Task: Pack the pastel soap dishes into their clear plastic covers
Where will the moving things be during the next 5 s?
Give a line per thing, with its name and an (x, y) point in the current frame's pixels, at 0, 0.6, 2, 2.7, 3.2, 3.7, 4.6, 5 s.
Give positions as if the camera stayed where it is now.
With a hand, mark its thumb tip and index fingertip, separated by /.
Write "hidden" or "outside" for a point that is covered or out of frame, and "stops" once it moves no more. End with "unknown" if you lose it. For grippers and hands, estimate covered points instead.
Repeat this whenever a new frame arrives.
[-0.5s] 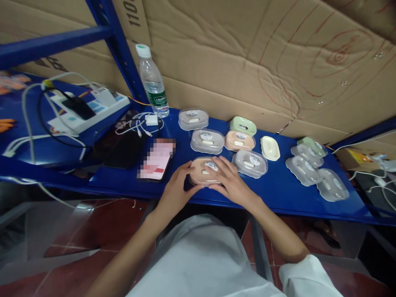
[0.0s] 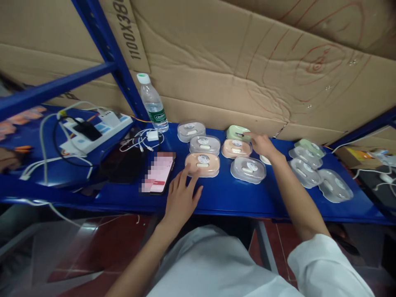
green soap dish body: (239, 134) (232, 162) (217, 189) (221, 189) (220, 186) stops
cream soap dish tray: (265, 157) (265, 157) (219, 201) hidden hidden hidden hidden hidden
clear plastic cover: hidden (237, 138) (237, 138) (237, 138) (236, 136) (230, 149) (215, 185) (217, 184)
grey soap dish body: (248, 170) (248, 170) (248, 170) (248, 171) (259, 165) stops
clear plastic cover: (249, 167) (249, 167) (249, 167) (249, 168) (259, 163) stops
left hand: (199, 186)/(199, 171) (210, 191)/(212, 173) (209, 208)/(213, 199) (212, 202)/(215, 195) (211, 201)/(214, 195) (207, 198)/(210, 192) (209, 201)/(206, 176) (209, 200)/(205, 176)
right hand: (244, 141)/(240, 137) (248, 176)/(240, 169) (229, 209)/(224, 193) (241, 189)/(236, 179) (250, 137)/(242, 136) unknown

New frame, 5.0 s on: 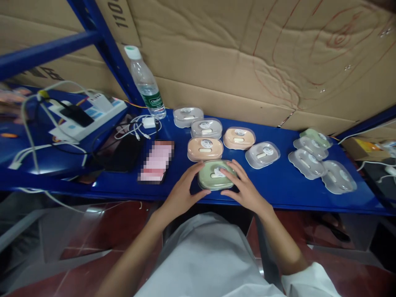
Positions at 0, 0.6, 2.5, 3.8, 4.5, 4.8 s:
peach soap dish body: (205, 149) (213, 148) (242, 136) stops
green soap dish body: (217, 175) (240, 169) (277, 148) stops
clear plastic cover: (217, 173) (239, 167) (276, 145) stops
grey soap dish body: (262, 155) (271, 149) (290, 139) stops
grey soap dish body: (206, 130) (206, 130) (217, 138) (213, 151) (214, 157) (216, 152)
grey soap dish body: (188, 117) (188, 117) (195, 124) stops
clear plastic cover: (205, 147) (213, 145) (241, 134) stops
clear plastic cover: (188, 115) (188, 115) (195, 122) hidden hidden hidden
clear plastic cover: (206, 127) (206, 127) (219, 137) (216, 149) (220, 122) (226, 118)
clear plastic cover: (263, 153) (271, 146) (291, 137) stops
left hand: (208, 189)/(205, 165) (223, 179)/(227, 161) (194, 125)/(198, 116) (217, 153)/(214, 139) (218, 128)/(219, 116) (219, 147)/(219, 140)
right hand: (222, 192)/(220, 169) (264, 158)/(266, 144) (227, 155)/(220, 141) (217, 161)/(210, 149) (213, 168)/(209, 159) (215, 161)/(211, 152)

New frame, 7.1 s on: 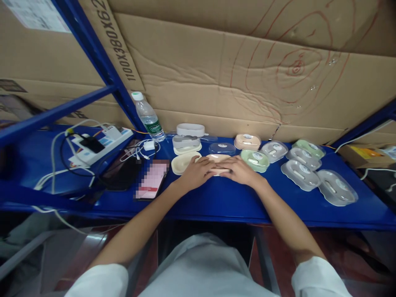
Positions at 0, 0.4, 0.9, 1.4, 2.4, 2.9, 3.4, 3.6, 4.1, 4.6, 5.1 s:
peach soap dish body: (218, 163) (220, 155) (225, 139) (215, 144) stops
green soap dish body: (255, 161) (255, 161) (255, 161) (251, 159) (232, 154) (219, 141) (207, 136) (202, 141) (198, 143) (193, 151) (189, 154)
cream soap dish tray: hidden hidden hidden hidden hidden (217, 148) (220, 151) (235, 148) (228, 133) (216, 135) (217, 134)
clear plastic cover: (256, 158) (256, 158) (253, 158) (251, 157) (245, 139) hidden hidden hidden hidden hidden hidden
cream soap dish tray: hidden (217, 171) (213, 173) (195, 151) (176, 159) stops
left hand: (215, 171)/(217, 166) (211, 176)/(212, 158) (214, 182)/(216, 178) (193, 164)/(197, 159) (227, 162)/(229, 161) (216, 149)/(216, 146) (210, 146)/(212, 143) (206, 150)/(209, 147) (198, 156)/(204, 150) (201, 158)/(206, 151) (214, 156)/(217, 152)
right hand: (218, 174)/(214, 167) (224, 161)/(220, 155) (231, 148)/(228, 144) (247, 165)/(246, 149) (243, 140)/(236, 138) (219, 158)/(236, 130) (229, 151)/(235, 137) (244, 145)/(251, 136) (237, 134)/(245, 129) (235, 139)/(234, 131) (244, 152)/(245, 140)

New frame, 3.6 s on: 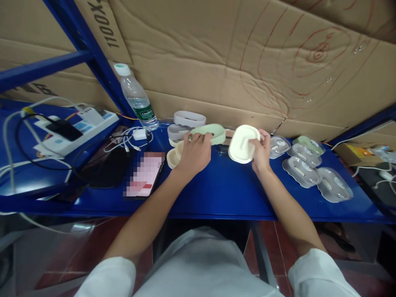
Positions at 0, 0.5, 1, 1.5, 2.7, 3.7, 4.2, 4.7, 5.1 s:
green soap dish body: (209, 134) (202, 137) (196, 145) (190, 148) stops
cream soap dish tray: (244, 144) (236, 125) (222, 126) stops
peach soap dish body: (258, 136) (258, 136) (258, 136) (252, 143) (251, 150) (253, 139) stops
grey soap dish body: (278, 147) (278, 147) (278, 147) (278, 147) (278, 147) (278, 147) (276, 149) (285, 136) (222, 142)
cream soap dish tray: hidden hidden hidden hidden (253, 155) (243, 173) (247, 161) stops
clear plastic cover: (279, 144) (279, 144) (279, 144) (279, 144) (279, 144) (279, 144) (276, 146) (285, 135) (223, 139)
left hand: (209, 144)/(211, 140) (199, 150)/(205, 143) (202, 152)/(208, 145) (218, 150)/(221, 146) (236, 170)/(241, 167) (235, 181)/(240, 180) (242, 178)/(243, 163) (245, 166)/(246, 164) (219, 134)/(233, 135)
right hand: (250, 140)/(258, 131) (243, 127)/(251, 122) (239, 133)/(238, 124) (246, 147)/(248, 134) (250, 151)/(249, 152) (251, 144)/(245, 140) (266, 150)/(279, 138) (280, 133)/(290, 127) (226, 155)/(227, 139)

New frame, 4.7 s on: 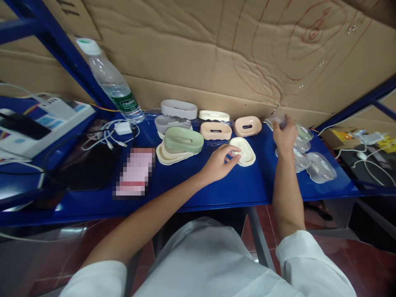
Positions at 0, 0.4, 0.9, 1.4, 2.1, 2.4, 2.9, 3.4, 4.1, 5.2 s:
grey soap dish body: (278, 124) (217, 132) (217, 128) (207, 121) (199, 106) (214, 107) (208, 110) (210, 111) (207, 119) (207, 119)
grey scalloped soap dish body: (301, 161) (301, 161) (301, 161) (301, 161) (301, 161) (301, 161) (301, 161) (301, 161) (301, 161) (260, 164)
cream soap dish tray: hidden (216, 144) (217, 137) (208, 130) (195, 115) (186, 119) (186, 122) (199, 133) (201, 136) (201, 136)
clear plastic cover: (278, 122) (219, 128) (231, 111) (220, 107) hidden hidden hidden hidden hidden hidden
clear plastic cover: (301, 158) (301, 158) (301, 158) (301, 158) (301, 158) (301, 158) (301, 158) (301, 158) (301, 158) (260, 162)
left hand: (240, 156)/(242, 153) (214, 123)/(227, 124) (221, 130)/(219, 125) (212, 121)/(203, 117) (203, 113)/(181, 96) (198, 131)/(178, 104) (194, 130)/(177, 109) (192, 141)/(177, 111) (239, 175)/(242, 170) (247, 182)/(254, 154)
right hand: (273, 121)/(282, 114) (222, 146)/(222, 129) (245, 115)/(236, 109) (222, 113)/(214, 110) (215, 117)/(210, 115) (220, 115)/(215, 111) (221, 117)/(213, 112) (228, 114)/(221, 107) (254, 136)/(251, 129) (263, 176)/(265, 158)

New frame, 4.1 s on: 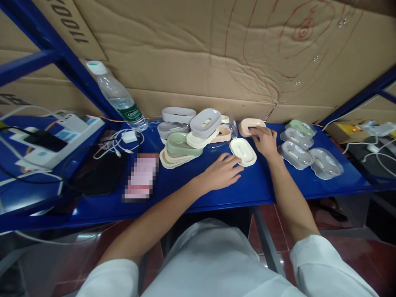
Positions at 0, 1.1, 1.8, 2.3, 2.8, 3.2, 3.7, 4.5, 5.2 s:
grey scalloped soap dish body: (295, 155) (258, 163) (221, 175) (224, 168) (224, 169) (193, 120) (181, 110) (175, 110) (175, 110)
large grey soap dish body: (325, 163) (325, 163) (325, 163) (325, 163) (325, 163) (325, 163) (325, 163) (314, 159) (232, 187)
cream scalloped soap dish tray: hidden hidden hidden (227, 180) (226, 187) (220, 186) (232, 151) (210, 110) (210, 110)
clear plastic cover: (296, 153) (259, 161) (251, 122) stops
large clear plastic cover: (327, 162) (327, 162) (327, 162) (327, 162) (327, 162) (327, 162) (327, 162) (315, 157) (231, 185)
left hand: (239, 175)/(242, 170) (248, 181)/(252, 154) (221, 189)/(224, 179) (227, 179)/(229, 173) (226, 175)/(227, 175) (200, 129)/(200, 124) (182, 125)/(180, 108) (192, 154)/(191, 141) (232, 210)/(212, 165)
right hand: (253, 135)/(250, 129) (264, 175)/(265, 157) (252, 129)/(254, 117) (236, 190)/(231, 177) (235, 187)/(229, 175) (230, 196)/(225, 189) (237, 167)/(233, 160) (298, 155)/(316, 143) (241, 205)/(237, 177)

